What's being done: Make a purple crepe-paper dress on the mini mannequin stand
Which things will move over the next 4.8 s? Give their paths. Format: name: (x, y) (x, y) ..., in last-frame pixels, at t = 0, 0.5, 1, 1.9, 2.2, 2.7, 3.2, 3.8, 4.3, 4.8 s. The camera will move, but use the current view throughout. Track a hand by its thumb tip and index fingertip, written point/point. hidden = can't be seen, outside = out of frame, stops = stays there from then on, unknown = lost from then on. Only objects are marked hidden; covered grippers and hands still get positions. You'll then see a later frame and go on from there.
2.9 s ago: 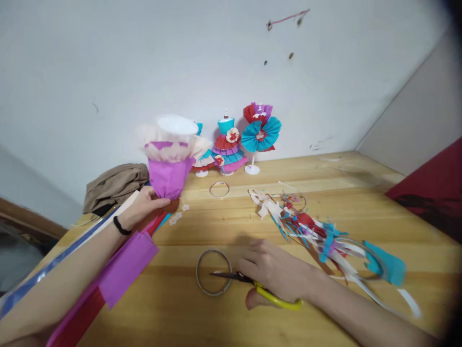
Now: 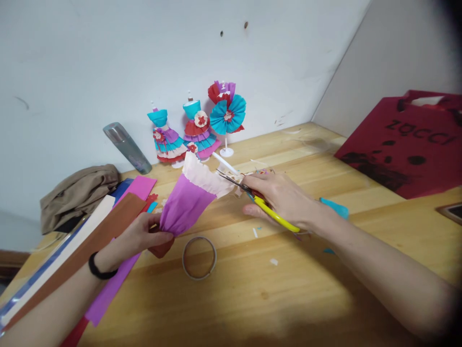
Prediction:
mini mannequin in purple and brown crepe-paper dress: (186, 202) (187, 204) (180, 195) (179, 185) (186, 194) (192, 195) stops
left hand: (177, 236)/(168, 240) (176, 237)/(169, 239) (171, 224)/(161, 228) (156, 204)/(144, 209) (164, 215)/(152, 224) (170, 216)/(158, 225) (167, 218)/(157, 226) stops

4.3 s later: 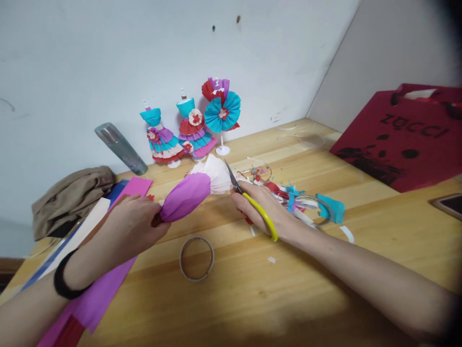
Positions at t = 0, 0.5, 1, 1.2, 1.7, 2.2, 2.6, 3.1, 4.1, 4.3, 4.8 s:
mini mannequin in purple and brown crepe-paper dress: (186, 197) (186, 197) (183, 192) (181, 188) (181, 188) (182, 189) (182, 191) (181, 191) (169, 174) (166, 174) (171, 170)
scissors with yellow and red handles: (245, 195) (245, 195) (244, 195) (242, 195) (246, 196) (246, 196) (246, 196) (246, 196) (244, 199) (239, 206) (231, 237)
left hand: (161, 218)/(151, 227) (161, 219)/(151, 228) (158, 212)/(147, 223) (158, 208)/(146, 217) (153, 205)/(144, 214) (153, 204)/(143, 213) (154, 206)/(144, 214) (153, 204)/(143, 214) (133, 177)/(136, 188) (129, 168)/(137, 178) (152, 151)/(163, 152)
right hand: (227, 194)/(239, 203) (227, 192)/(242, 204) (228, 194)/(243, 206) (228, 195)/(242, 208) (227, 196)/(240, 208) (227, 195)/(239, 207) (229, 192)/(241, 208) (229, 190)/(241, 207) (228, 194)/(242, 210) (223, 203)/(239, 218) (222, 242)/(228, 230)

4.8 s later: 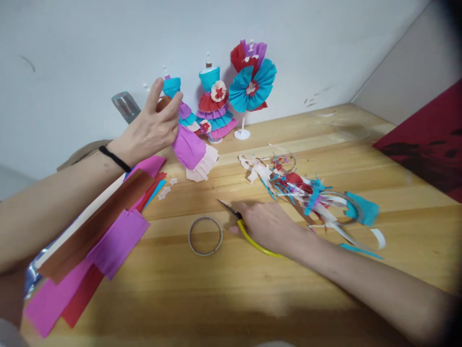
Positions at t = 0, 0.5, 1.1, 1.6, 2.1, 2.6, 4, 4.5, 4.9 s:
mini mannequin in purple and brown crepe-paper dress: (188, 147) (190, 147) (190, 152) (190, 156) (203, 158) stops
scissors with yellow and red handles: (241, 221) (240, 224) (240, 213) (273, 177) (274, 173) (271, 176) (275, 174) (270, 176) (270, 176)
left hand: (170, 123)/(180, 126) (176, 113)/(179, 123) unknown
right hand: (232, 224)/(238, 214) (235, 226)/(235, 213) (236, 215)/(238, 210) (255, 178)/(254, 168) (256, 173)/(262, 166) (253, 176)/(264, 177) (255, 175)/(267, 177) (253, 174)/(261, 176) (255, 173)/(263, 179)

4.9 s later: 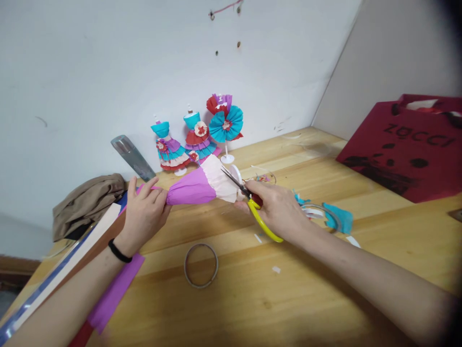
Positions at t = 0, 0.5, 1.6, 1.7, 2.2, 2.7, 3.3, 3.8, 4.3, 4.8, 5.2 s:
mini mannequin in purple and brown crepe-paper dress: (192, 188) (185, 185) (173, 179) (173, 180) (179, 179) (177, 180) (171, 187) stops
scissors with yellow and red handles: (250, 199) (255, 195) (233, 237) (233, 237) (235, 241) (235, 243) (234, 242) (234, 241) (231, 226) (231, 248) (241, 244)
left hand: (169, 198)/(167, 199) (161, 195)/(162, 193) (155, 170)/(158, 167) (154, 170)/(157, 167) (164, 168)/(168, 168) (182, 151)/(179, 141) (161, 172)/(169, 166) (185, 167)/(188, 151) (187, 205)/(189, 214) (196, 248)/(186, 263) (176, 235)/(163, 266)
right hand: (237, 197)/(246, 201) (237, 192)/(250, 200) (225, 246)/(232, 243) (225, 247)/(232, 243) (235, 242)/(231, 232) (240, 241)/(231, 234) (239, 242)/(228, 231) (239, 243)/(228, 230) (234, 226)/(231, 221) (235, 238)/(233, 238) (245, 249)/(245, 239)

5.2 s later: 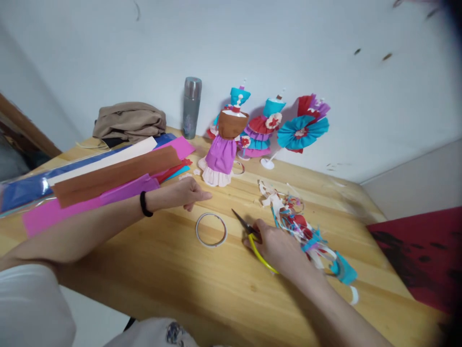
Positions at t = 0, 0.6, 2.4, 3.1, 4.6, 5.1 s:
mini mannequin in purple and brown crepe-paper dress: (222, 151) (221, 154) hidden (233, 159) (230, 155) (229, 159)
scissors with yellow and red handles: (252, 233) (243, 230) (247, 238) stops
left hand: (212, 193)/(190, 209) (211, 147)/(212, 137) unknown
right hand: (252, 238)/(254, 231) (250, 237)/(242, 227) (263, 93)/(260, 94) (232, 175)/(235, 164) (246, 204)/(241, 203) (236, 223)/(232, 225)

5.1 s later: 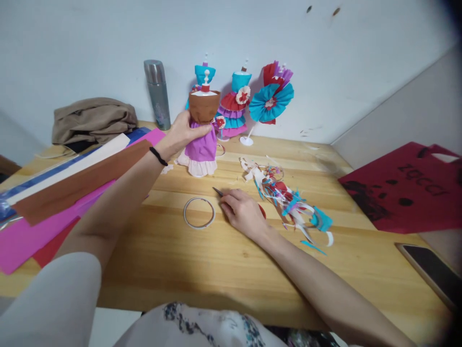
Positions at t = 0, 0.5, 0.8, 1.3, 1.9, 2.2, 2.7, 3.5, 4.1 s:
mini mannequin in purple and brown crepe-paper dress: (202, 141) (200, 136) (196, 121) (205, 129) (202, 132) stops
left hand: (214, 128)/(213, 118) (209, 131)/(204, 120) (206, 114)/(201, 103) (213, 121)/(209, 115) (206, 124)/(202, 114) (203, 127)/(201, 113) (190, 152)/(182, 133) (189, 185)/(188, 189) (193, 185)/(185, 194)

